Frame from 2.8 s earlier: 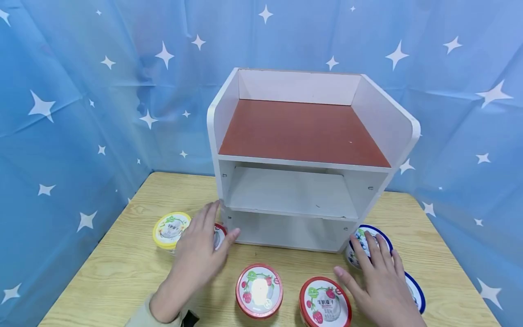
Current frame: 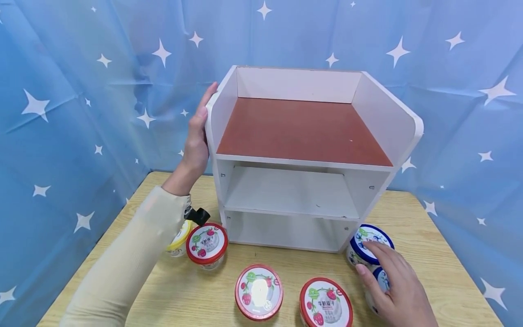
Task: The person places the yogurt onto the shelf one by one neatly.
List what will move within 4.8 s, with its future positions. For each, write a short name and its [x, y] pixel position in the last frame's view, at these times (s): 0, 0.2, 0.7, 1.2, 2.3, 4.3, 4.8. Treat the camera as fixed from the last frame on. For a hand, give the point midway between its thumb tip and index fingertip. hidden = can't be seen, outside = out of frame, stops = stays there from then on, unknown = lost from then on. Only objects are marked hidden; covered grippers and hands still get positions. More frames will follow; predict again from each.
left hand: [216, 94] [216, 93] [227, 105] stops
right hand: [365, 253] [369, 253] [381, 252] [393, 257] [427, 284] unknown

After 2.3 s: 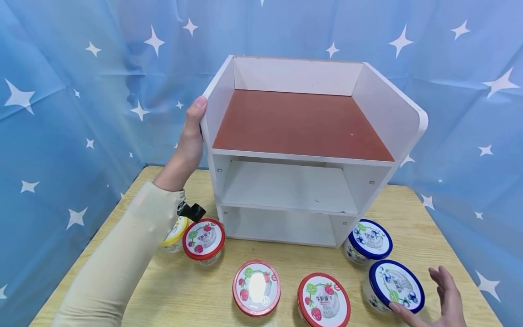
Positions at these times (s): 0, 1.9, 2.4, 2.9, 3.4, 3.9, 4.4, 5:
blueberry yogurt tub with blue lid: [393, 289] hidden hidden [397, 284] [400, 279] [405, 273] [400, 269] [391, 265]

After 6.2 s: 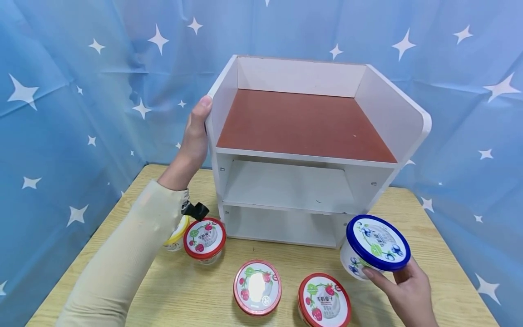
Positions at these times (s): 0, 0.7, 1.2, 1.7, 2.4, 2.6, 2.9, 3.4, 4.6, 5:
blueberry yogurt tub with blue lid: [375, 248] [363, 238] [358, 236] [354, 227] [352, 227] [355, 226] [350, 223] [345, 218] [344, 213] [340, 211]
right hand: [378, 250] [366, 241] [362, 238] [359, 229] [357, 229] [358, 229] [353, 226] [349, 222] [350, 218] [345, 216]

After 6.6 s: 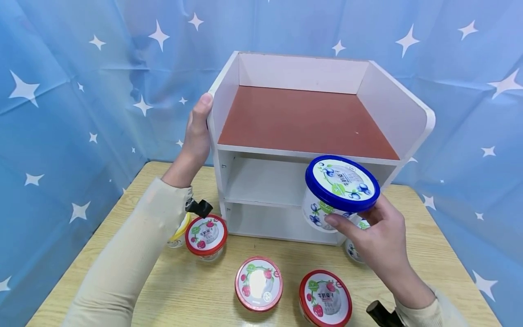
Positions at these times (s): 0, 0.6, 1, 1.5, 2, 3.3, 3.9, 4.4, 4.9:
blueberry yogurt tub with blue lid: [338, 193] [330, 188] [333, 183] [334, 175] [324, 173] [322, 154] [318, 144] [312, 138] [305, 130]
right hand: [344, 199] [335, 194] [336, 189] [338, 181] [328, 178] [326, 160] [322, 149] [316, 144] [308, 134]

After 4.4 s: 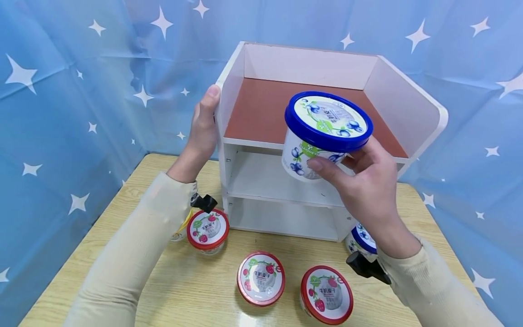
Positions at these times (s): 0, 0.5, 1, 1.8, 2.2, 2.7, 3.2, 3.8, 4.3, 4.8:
blueberry yogurt tub with blue lid: [324, 135] [317, 127] [307, 121] [303, 113] [298, 114] [294, 111] [290, 109] stops
right hand: [328, 141] [320, 131] [311, 125] [306, 117] [301, 117] [297, 115] [294, 112] stops

